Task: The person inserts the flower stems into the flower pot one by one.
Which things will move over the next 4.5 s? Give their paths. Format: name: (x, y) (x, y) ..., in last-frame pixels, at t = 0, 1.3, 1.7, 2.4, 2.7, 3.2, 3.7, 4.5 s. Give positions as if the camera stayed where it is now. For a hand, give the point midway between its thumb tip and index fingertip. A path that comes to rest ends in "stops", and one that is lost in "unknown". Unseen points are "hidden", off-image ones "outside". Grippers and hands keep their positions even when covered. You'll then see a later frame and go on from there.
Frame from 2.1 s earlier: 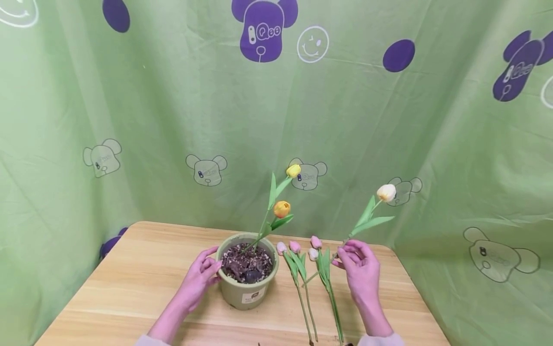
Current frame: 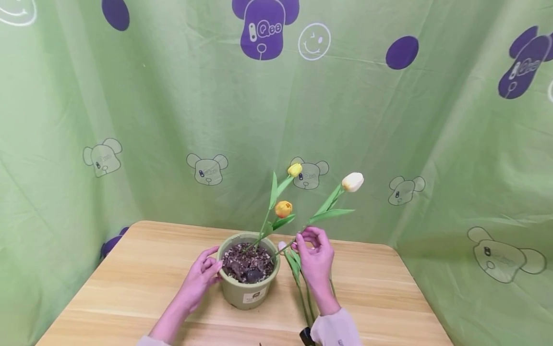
cream white tulip: (316, 220) (308, 237) (293, 239) (280, 235) (276, 232) (266, 227) (262, 221) (258, 219)
left hand: (236, 253) (243, 260) stops
right hand: (313, 232) (300, 248) (286, 250) (277, 249) (275, 249) (268, 244) (266, 239) (263, 237)

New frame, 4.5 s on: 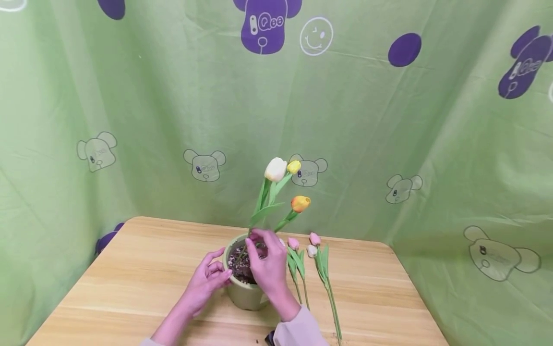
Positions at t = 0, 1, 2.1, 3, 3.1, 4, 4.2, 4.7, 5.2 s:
cream white tulip: (257, 216) (260, 217) (236, 226) (227, 230) (227, 230) (223, 234) (219, 238) stops
right hand: (262, 235) (268, 235) (254, 245) (249, 251) (249, 251) (248, 251) stops

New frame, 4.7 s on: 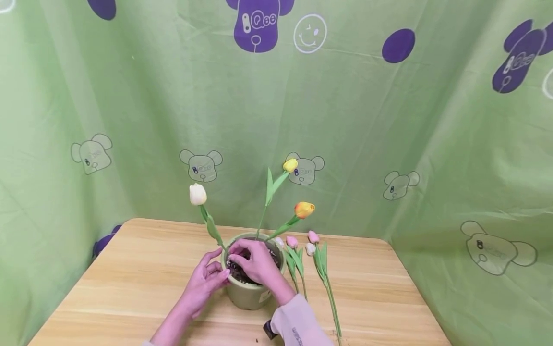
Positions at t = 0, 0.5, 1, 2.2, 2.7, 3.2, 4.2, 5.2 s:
cream white tulip: (214, 233) (213, 235) (205, 248) (202, 237) stops
pink tulip: (326, 277) (326, 277) (326, 277) (326, 277) (326, 277) (330, 279) (351, 251) (339, 240)
left hand: (240, 259) (240, 260) (240, 258) (246, 270) stops
right hand: (244, 253) (244, 254) (245, 253) (356, 284) (347, 294) (349, 299) (355, 277) (324, 264)

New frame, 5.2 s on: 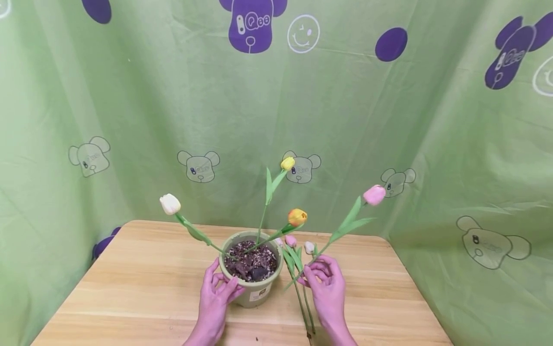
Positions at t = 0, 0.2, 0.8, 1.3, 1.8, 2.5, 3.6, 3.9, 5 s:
pink tulip: (334, 237) (334, 232) (318, 225) (315, 221) (304, 234) (288, 226) (267, 218) (261, 219) (256, 216)
right hand: (321, 262) (318, 253) (306, 243) (305, 241) (290, 251) (282, 244) (270, 240) (268, 240) (262, 243)

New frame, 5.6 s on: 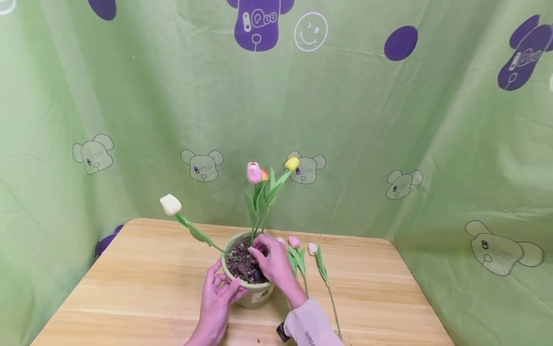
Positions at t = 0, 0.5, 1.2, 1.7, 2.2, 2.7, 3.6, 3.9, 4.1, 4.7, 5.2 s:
right hand: (264, 247) (263, 249) (265, 246) (266, 244) (262, 244) (260, 246) (283, 256) (318, 259) (338, 265) (349, 290) (343, 295)

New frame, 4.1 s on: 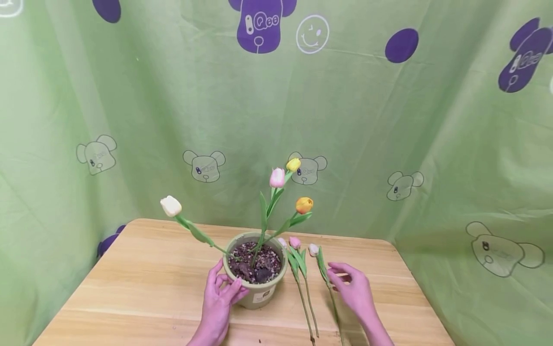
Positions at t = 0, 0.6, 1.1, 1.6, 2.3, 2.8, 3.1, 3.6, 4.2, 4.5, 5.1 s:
pale pinkish-white tulip: (330, 289) (330, 289) (330, 290) (331, 290) (336, 275) (346, 254) (352, 242) (342, 226) (318, 224) (310, 226) (310, 228)
right hand: (339, 266) (350, 291) (344, 295) (346, 298) (348, 285) (348, 262) (349, 249) (341, 233) (320, 231) (314, 233) (312, 234)

